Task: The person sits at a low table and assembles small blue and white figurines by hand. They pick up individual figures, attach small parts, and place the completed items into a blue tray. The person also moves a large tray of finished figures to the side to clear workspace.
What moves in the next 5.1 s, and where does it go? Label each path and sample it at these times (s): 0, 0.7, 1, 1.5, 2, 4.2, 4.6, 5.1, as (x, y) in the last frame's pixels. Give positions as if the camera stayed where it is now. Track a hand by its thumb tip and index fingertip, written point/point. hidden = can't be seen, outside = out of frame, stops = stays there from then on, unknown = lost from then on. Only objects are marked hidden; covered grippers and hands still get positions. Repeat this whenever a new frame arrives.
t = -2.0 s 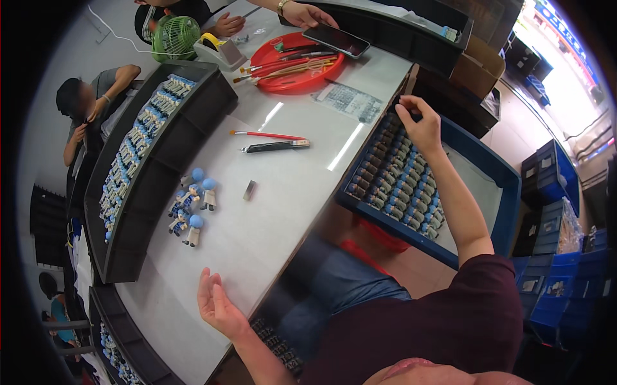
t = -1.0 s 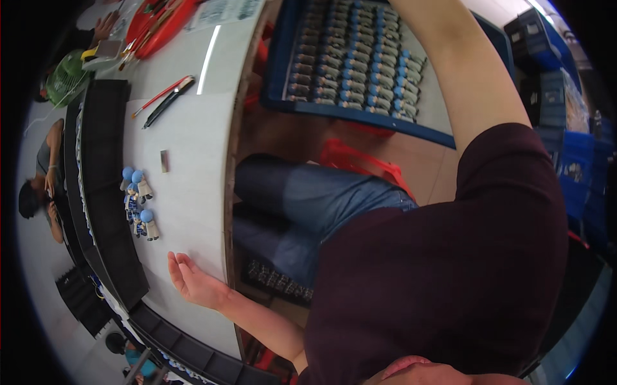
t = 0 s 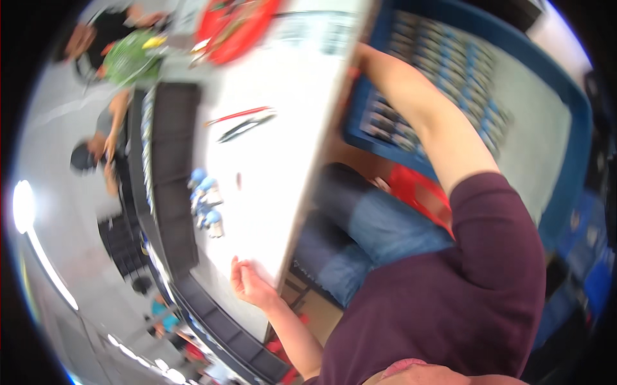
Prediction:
blue-haired figurine: (214, 224) (214, 224) (214, 224) (214, 224) (216, 213) (187, 342) (233, 337) hidden
left hand: (243, 268)/(236, 260) (257, 270)/(250, 263) (256, 267)/(247, 259) (263, 266)/(250, 248) (224, 209)/(214, 207) (185, 340)/(180, 336) (231, 338)/(230, 339) (184, 318)/(176, 314)
right hand: (338, 63)/(331, 42) (386, 19)/(380, 6) (378, 19)/(372, 8) (411, 41)/(408, 25) (280, 230)/(258, 228) (254, 245)/(238, 233) (255, 248)/(242, 233) (256, 260)/(243, 248)

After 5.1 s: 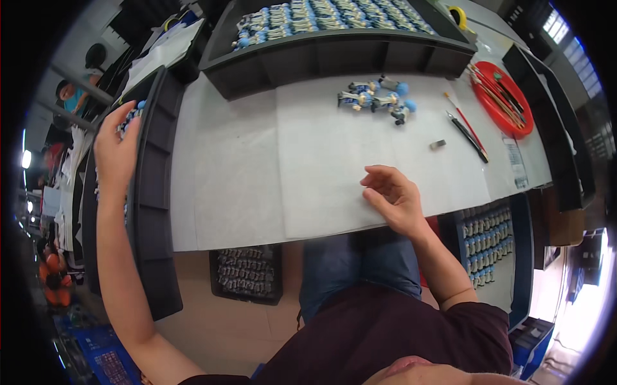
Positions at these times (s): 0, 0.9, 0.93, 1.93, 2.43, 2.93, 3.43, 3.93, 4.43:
blue-haired figurine: (128, 119) (350, 164) (349, 166) (348, 175) (353, 175) (350, 174) (347, 176) (363, 183) (357, 184)
small red and gray sanding block: (438, 144) (438, 144) (438, 144) (438, 144) (438, 144) (438, 144) (438, 144) (409, 152) (369, 172)
left hand: (138, 122)/(135, 106) (343, 150)/(340, 137) (342, 154)/(341, 141) (333, 172)/(332, 155) (333, 170)/(336, 158) (335, 174)/(332, 156) (342, 178)/(338, 160) (366, 193)/(361, 176) (369, 185)/(359, 175)
right hand: (364, 192)/(364, 169) (363, 179)/(365, 158) (364, 180)/(365, 160) (358, 195)/(360, 169) (359, 197)/(363, 166) (373, 192)/(372, 155) (396, 177)/(396, 152) (411, 153)/(408, 145) (374, 168)/(372, 158)

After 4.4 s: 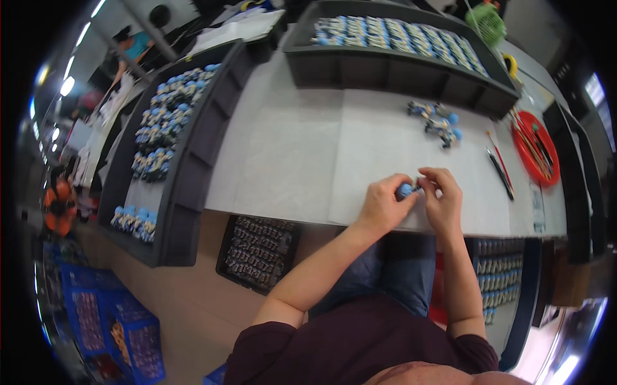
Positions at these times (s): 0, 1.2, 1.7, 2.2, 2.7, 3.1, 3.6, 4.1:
small red and gray sanding block: (419, 183) hidden hidden (425, 176) (450, 175) (452, 191) (454, 172) (452, 177)
left hand: (417, 193)/(411, 183) (419, 186)/(414, 178) (416, 187)/(410, 181) (415, 192)/(410, 186) (416, 196)/(414, 186) (411, 199)/(409, 176) (411, 201)/(407, 177) (411, 199)/(413, 169)
right hand: (425, 180)/(425, 171) (431, 172)/(430, 172) (437, 161)/(437, 160) (432, 171)/(434, 168) (453, 171)/(460, 172) (456, 187)/(463, 189) (451, 171)/(458, 170) (425, 193)/(424, 188)

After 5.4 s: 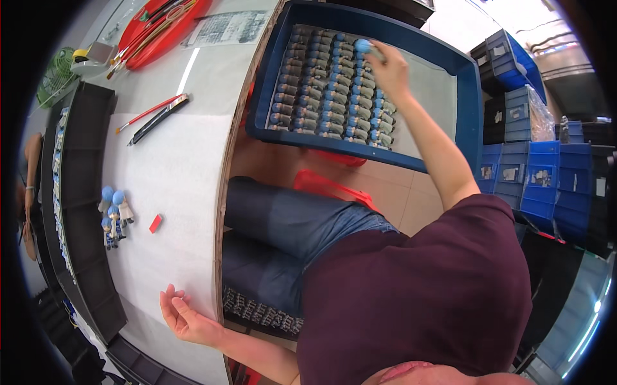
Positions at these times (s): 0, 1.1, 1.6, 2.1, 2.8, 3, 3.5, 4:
blue-haired figurine: (122, 208) (122, 208) (125, 180) (169, 280) (169, 283) (170, 289) (171, 289) (173, 284)
left hand: (172, 299)/(163, 291) (187, 281)/(178, 276) (181, 270)/(171, 263) (163, 289)/(155, 276) (163, 299)/(154, 286) (160, 306)/(153, 291) (162, 307)/(154, 293) (168, 297)/(158, 288)
right hand: (364, 58)/(368, 44) (156, 127)/(140, 122) (132, 186)/(122, 182) (169, 237)/(152, 238) (181, 278)/(169, 273) (187, 287)/(170, 278) (187, 286)/(166, 277) (187, 279)/(159, 270)

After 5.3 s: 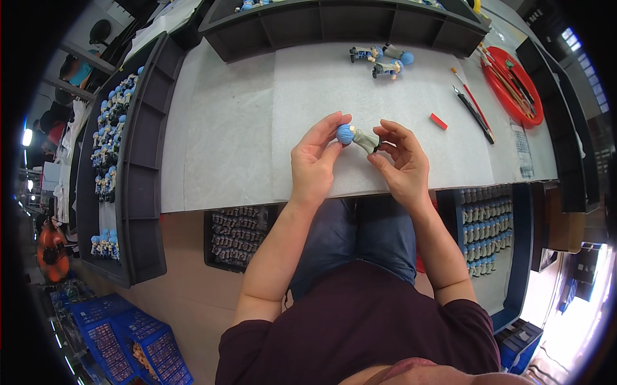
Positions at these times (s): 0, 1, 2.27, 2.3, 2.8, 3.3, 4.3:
blue-haired figurine: (359, 138) (385, 154) hidden hidden hidden hidden hidden
left hand: (341, 143)/(339, 112) (323, 134)/(334, 140) (365, 136)/(364, 130) (366, 136)/(365, 131) (372, 141)/(371, 139) (370, 138)/(368, 135) (366, 143)/(362, 135)

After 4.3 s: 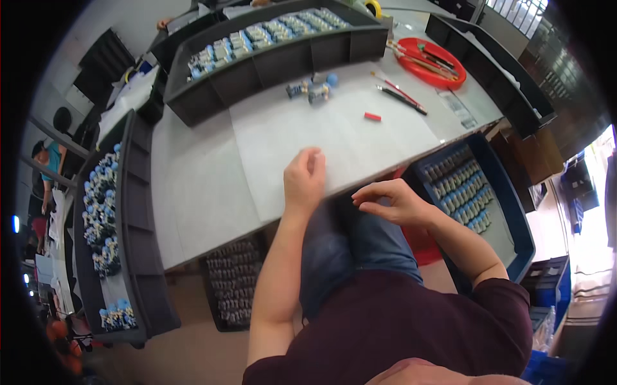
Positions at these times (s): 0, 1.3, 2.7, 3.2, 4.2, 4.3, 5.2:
left hand: (321, 157)/(317, 153) (321, 160)/(316, 154) (353, 174)/(348, 162) (352, 174)/(349, 162) (352, 174)/(349, 163) (352, 173)/(349, 162) (351, 159)/(350, 136)
right hand: (363, 203)/(355, 193) (380, 120)/(381, 110) stops

